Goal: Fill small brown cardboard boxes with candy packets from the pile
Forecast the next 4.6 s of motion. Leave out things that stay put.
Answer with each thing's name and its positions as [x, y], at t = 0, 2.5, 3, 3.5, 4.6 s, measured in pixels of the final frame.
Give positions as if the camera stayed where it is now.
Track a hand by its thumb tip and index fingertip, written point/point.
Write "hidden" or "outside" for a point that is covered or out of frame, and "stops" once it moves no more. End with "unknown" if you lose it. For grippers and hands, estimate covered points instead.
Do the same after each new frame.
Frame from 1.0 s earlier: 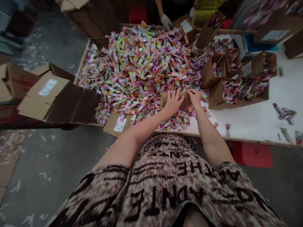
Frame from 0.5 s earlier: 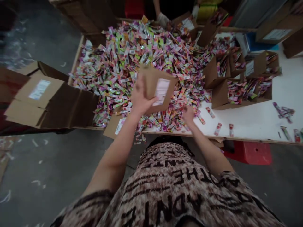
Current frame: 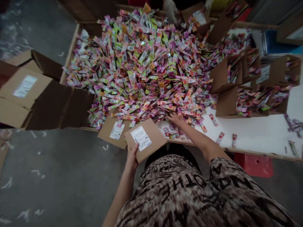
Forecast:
small brown cardboard box with white label: [145, 140] [158, 136] [159, 137] [161, 130] [172, 122]
bunch of colorful candy packets: hidden hidden hidden [199, 107] [172, 109]
left hand: [139, 142]/[133, 138] [155, 142]/[151, 139] [156, 141]/[151, 139] [159, 134]/[153, 131] [173, 125]/[165, 111]
right hand: [172, 119]/[166, 117] [172, 113]/[167, 108] [175, 96]/[179, 87] [201, 98]/[205, 97] [181, 114]/[178, 107]

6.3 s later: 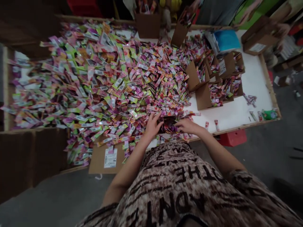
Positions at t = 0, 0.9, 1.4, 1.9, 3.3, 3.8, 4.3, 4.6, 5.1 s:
small brown cardboard box with white label: [169, 125] [172, 127] [192, 129] [236, 114] [232, 109] stops
small brown cardboard box with white label: [107, 158] [107, 158] [107, 158] [107, 158] [107, 158] [107, 158] [108, 158] [78, 180] [144, 136]
bunch of colorful candy packets: [169, 127] [174, 128] [198, 132] [237, 113] [243, 109] stops
left hand: [162, 122]/[162, 112] [168, 125]/[169, 124] [185, 117]/[181, 118] unknown
right hand: [178, 128]/[176, 127] [182, 127]/[185, 120] [203, 135]/[202, 134] [237, 122]/[237, 120] [194, 132]/[188, 125] unknown

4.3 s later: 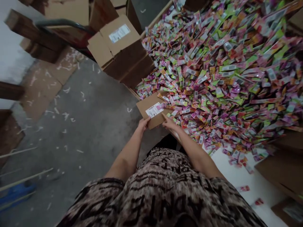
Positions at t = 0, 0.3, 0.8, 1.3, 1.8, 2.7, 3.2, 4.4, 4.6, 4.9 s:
small brown cardboard box with white label: [153, 110] [141, 104] [199, 129] [205, 145] [210, 146] [202, 140] [144, 109] [190, 134] [197, 133] [198, 138]
small brown cardboard box with white label: hidden hidden hidden [217, 148] [217, 148] [217, 148] [219, 131] [162, 84] stops
bunch of colorful candy packets: hidden hidden hidden hidden hidden hidden hidden hidden [243, 127] [225, 137]
left hand: [152, 116]/[150, 117] [135, 112]/[132, 106] [184, 124]/[179, 107] [197, 139]/[196, 129] [198, 147]/[198, 143] [194, 155]/[213, 148] [141, 115]/[136, 103] [188, 137]/[182, 131] [193, 137]/[188, 131] [193, 142]/[188, 135]
right hand: [161, 126]/[161, 115] [213, 117]/[217, 112] [224, 137]/[234, 126] unknown

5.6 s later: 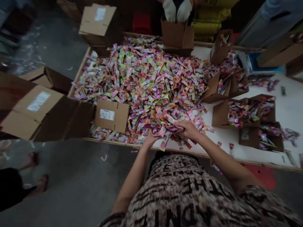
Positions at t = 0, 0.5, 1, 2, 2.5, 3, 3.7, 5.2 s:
small brown cardboard box with white label: [166, 132] [171, 132] [174, 134] [174, 130] [172, 129] [171, 127] [220, 149] [238, 134]
bunch of colorful candy packets: [166, 125] [172, 130] [175, 132] [175, 129] [174, 128] [169, 125] [231, 154] [245, 134]
left hand: [164, 136]/[158, 125] [168, 130]/[170, 130] [176, 129]/[174, 129] [166, 125]/[163, 117] [164, 125]/[163, 118] unknown
right hand: [175, 133]/[172, 126] [174, 133]/[172, 130] [182, 132]/[185, 121] [189, 126]/[191, 123] [166, 130]/[166, 126] [170, 132]/[175, 118] [216, 159]/[212, 153] [221, 136]/[219, 133]

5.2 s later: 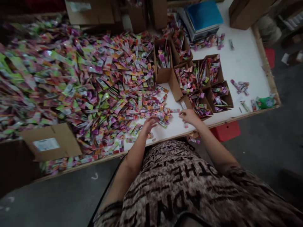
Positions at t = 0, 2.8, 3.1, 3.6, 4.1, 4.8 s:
small brown cardboard box with white label: [51, 143] hidden [141, 123] [148, 132] [149, 131] [145, 138]
right hand: [181, 115]/[180, 113] [173, 87]/[173, 83] [160, 130]/[159, 130] [156, 129]/[161, 123] [153, 142]/[154, 129] [145, 147]/[147, 145]

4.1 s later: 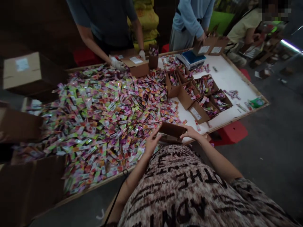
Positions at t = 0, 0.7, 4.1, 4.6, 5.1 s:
small brown cardboard box with white label: [172, 131] [168, 138] [149, 129] [153, 123] [154, 125]
left hand: [160, 135]/[159, 129] [165, 140]/[166, 138] [151, 136]/[143, 127] [150, 126]/[153, 120] [156, 123]/[157, 121]
right hand: [179, 138]/[177, 127] [174, 141]/[174, 141] [158, 128]/[149, 129] [155, 125]/[152, 126] [175, 117]/[179, 113]

